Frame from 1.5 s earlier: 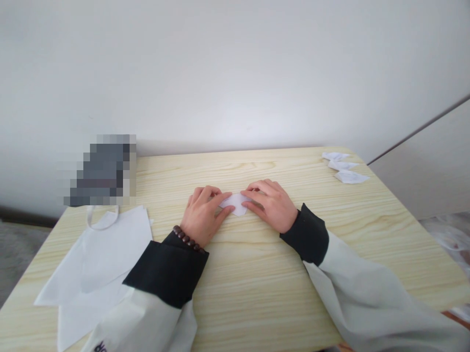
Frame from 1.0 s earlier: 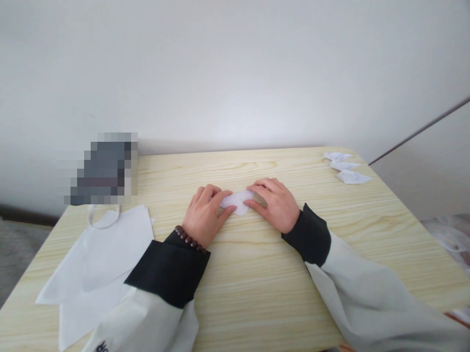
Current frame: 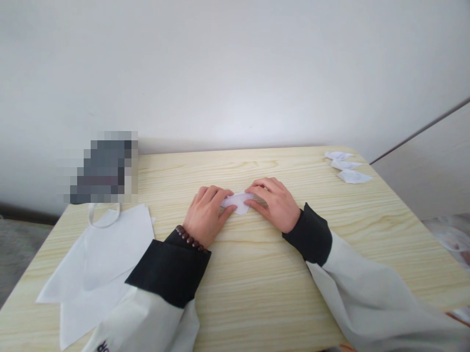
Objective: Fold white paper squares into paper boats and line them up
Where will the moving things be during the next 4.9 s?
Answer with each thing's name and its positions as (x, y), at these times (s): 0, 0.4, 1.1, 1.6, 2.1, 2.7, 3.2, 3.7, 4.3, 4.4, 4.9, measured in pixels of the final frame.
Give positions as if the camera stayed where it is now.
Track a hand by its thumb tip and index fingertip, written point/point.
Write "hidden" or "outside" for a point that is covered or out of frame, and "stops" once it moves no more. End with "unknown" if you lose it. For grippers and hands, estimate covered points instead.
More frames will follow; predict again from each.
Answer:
left hand: (233, 205)/(232, 196) (234, 205)/(234, 196) (233, 207)/(232, 204) (230, 206)/(228, 206) (228, 204)/(225, 196) (230, 204)/(229, 195) (233, 203)/(232, 194) (236, 207)/(234, 196) (234, 202)/(237, 201) (234, 203)/(239, 203) (237, 207)/(234, 206)
right hand: (246, 203)/(245, 195) (246, 203)/(240, 195) (252, 202)/(243, 197) (253, 201)/(244, 198) (253, 199)/(248, 197) (248, 202)/(247, 202) (249, 202)/(246, 201) (246, 208)/(246, 192) (247, 204)/(247, 206) stops

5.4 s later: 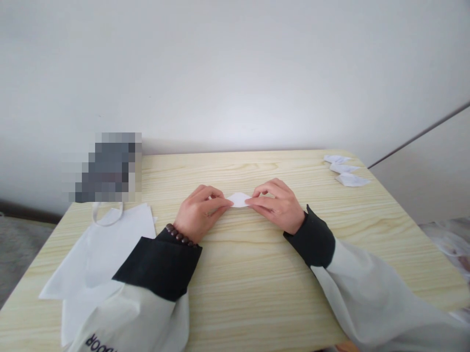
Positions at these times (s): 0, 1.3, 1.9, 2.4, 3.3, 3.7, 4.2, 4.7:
folded white paper: (239, 200) (238, 199) (239, 197) (238, 199) (239, 198) (235, 191) (234, 190) (245, 199)
left hand: (230, 205)/(234, 205) (225, 202)/(227, 199) (218, 203)/(238, 204) (216, 207)/(237, 208) (217, 204)/(233, 209) (222, 194)/(226, 187) (229, 197)/(225, 194) (240, 210)/(236, 215)
right hand: (251, 205)/(246, 206) (253, 198)/(245, 195) (254, 199)/(244, 195) (255, 198)/(245, 196) (274, 200)/(260, 206) (248, 199)/(246, 191) (253, 195)/(252, 195) (245, 206)/(248, 200)

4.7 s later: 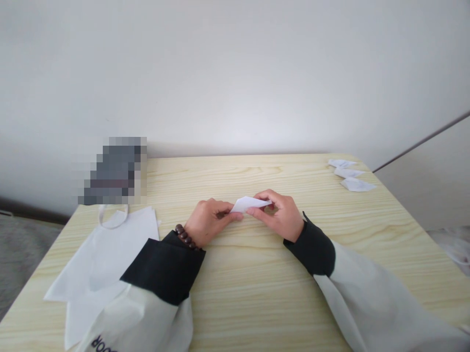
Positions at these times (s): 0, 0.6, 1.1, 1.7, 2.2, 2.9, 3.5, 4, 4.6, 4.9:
folded white paper: (248, 203) (245, 200) (242, 205) (241, 204) (233, 206) (235, 208) (238, 198) stops
left hand: (243, 215)/(239, 219) (235, 210)/(232, 218) (239, 209)/(238, 200) (237, 208)/(241, 202) (236, 210)/(243, 203) (237, 209)/(247, 205) (222, 198)/(229, 196) (222, 199)/(229, 196) (223, 203)/(238, 201) (226, 203)/(237, 195)
right hand: (248, 211)/(252, 205) (259, 199)/(249, 198) (250, 209)/(255, 206) (252, 208)/(256, 202) (256, 205)/(249, 202) (253, 205)/(250, 206) (258, 199)/(251, 200) (257, 203)/(249, 204) (258, 202)/(249, 202) (257, 200)/(252, 195)

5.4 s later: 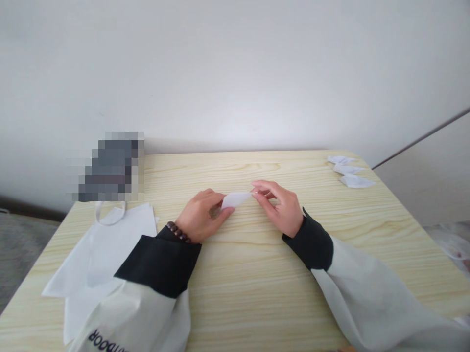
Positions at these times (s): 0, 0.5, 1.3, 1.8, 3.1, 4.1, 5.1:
folded white paper: (235, 199) (231, 204) (226, 218) (226, 216) (226, 214) (244, 194) (245, 204)
left hand: (233, 208)/(227, 210) (240, 210)/(234, 210) (242, 211)/(241, 219) (241, 210)/(240, 215) (242, 212)/(239, 217) (239, 207)/(232, 195) (238, 206)/(228, 204)
right hand: (256, 195)/(250, 186) (251, 202)/(250, 197) (250, 216)/(243, 216) (253, 210)/(248, 212) (249, 215)/(246, 218) (268, 189)/(266, 195) (253, 209)/(247, 207)

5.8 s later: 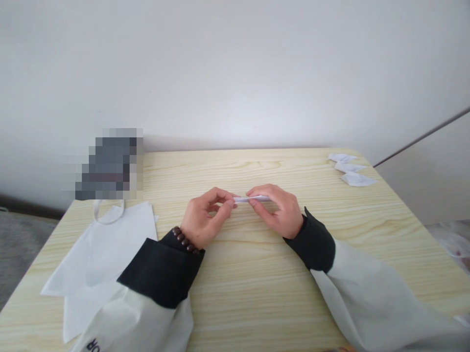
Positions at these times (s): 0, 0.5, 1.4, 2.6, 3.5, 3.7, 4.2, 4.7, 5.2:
folded white paper: (248, 198) (246, 206) (248, 209) (248, 213) (247, 210) (249, 206) (250, 206) stops
left hand: (235, 202)/(233, 203) (235, 200)/(235, 207) (238, 218)/(239, 220) (235, 221)/(237, 225) (232, 216)/(233, 219) (234, 218)/(234, 217) (236, 210)/(234, 215) (234, 206)/(233, 207) (235, 210)/(235, 211)
right hand: (253, 202)/(249, 200) (251, 208)/(247, 208) (250, 212)/(249, 209) (249, 216)/(248, 215) (249, 213)/(247, 210) (250, 208)/(249, 206) stops

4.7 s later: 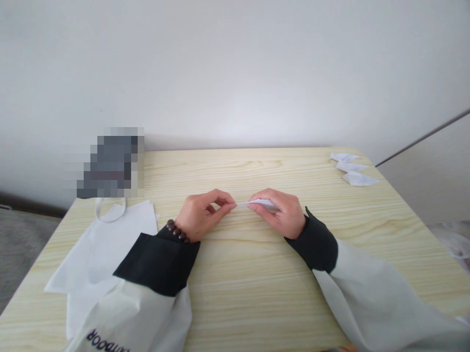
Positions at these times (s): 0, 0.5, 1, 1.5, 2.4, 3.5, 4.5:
folded white paper: (254, 203) (254, 203) (246, 189) (242, 185) (242, 189) (224, 189) (224, 194)
left hand: (235, 205)/(233, 206) (236, 209)/(236, 210) (225, 198)/(224, 202) (226, 196)/(223, 202) (229, 199)/(224, 209) (231, 201)/(222, 174) (233, 206)/(226, 180)
right hand: (252, 206)/(250, 204) (251, 207)/(249, 206) (252, 199)/(257, 174) (258, 192)/(255, 188) (261, 189)/(258, 196) (246, 191)/(247, 203) (247, 194)/(246, 198)

